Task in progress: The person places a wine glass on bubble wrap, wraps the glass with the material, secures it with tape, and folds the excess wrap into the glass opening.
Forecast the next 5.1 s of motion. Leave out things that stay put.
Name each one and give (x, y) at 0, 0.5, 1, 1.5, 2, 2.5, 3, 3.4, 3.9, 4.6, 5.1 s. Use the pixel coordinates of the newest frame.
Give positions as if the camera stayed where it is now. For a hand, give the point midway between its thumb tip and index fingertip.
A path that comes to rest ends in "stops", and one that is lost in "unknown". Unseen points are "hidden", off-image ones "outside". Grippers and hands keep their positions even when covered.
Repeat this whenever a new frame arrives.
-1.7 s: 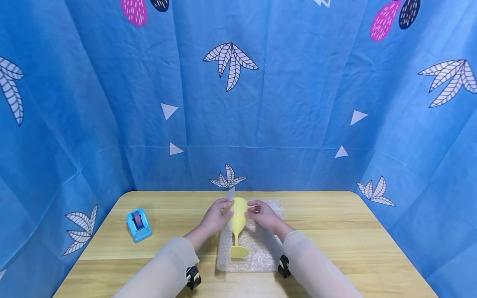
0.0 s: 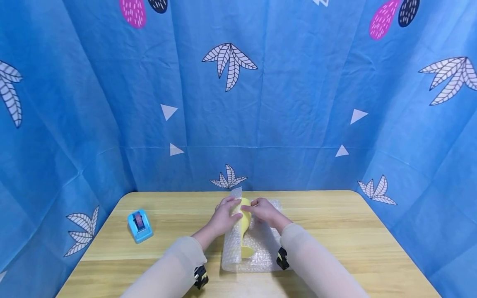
left hand: (238, 208) (238, 206) (229, 207) stops
right hand: (243, 209) (244, 211) (247, 213) (246, 215) (248, 214) (248, 214) (250, 212) (251, 214) (252, 216) (248, 212) (248, 214)

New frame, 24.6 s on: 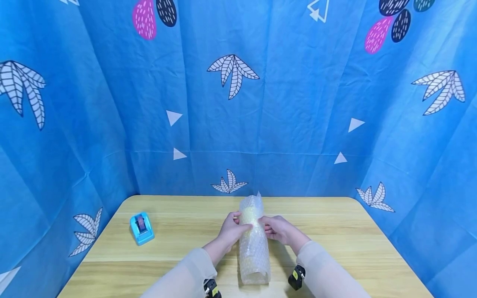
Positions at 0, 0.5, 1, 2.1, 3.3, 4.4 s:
left hand: (244, 220) (244, 220) (245, 220) (245, 219) (237, 224) (166, 219)

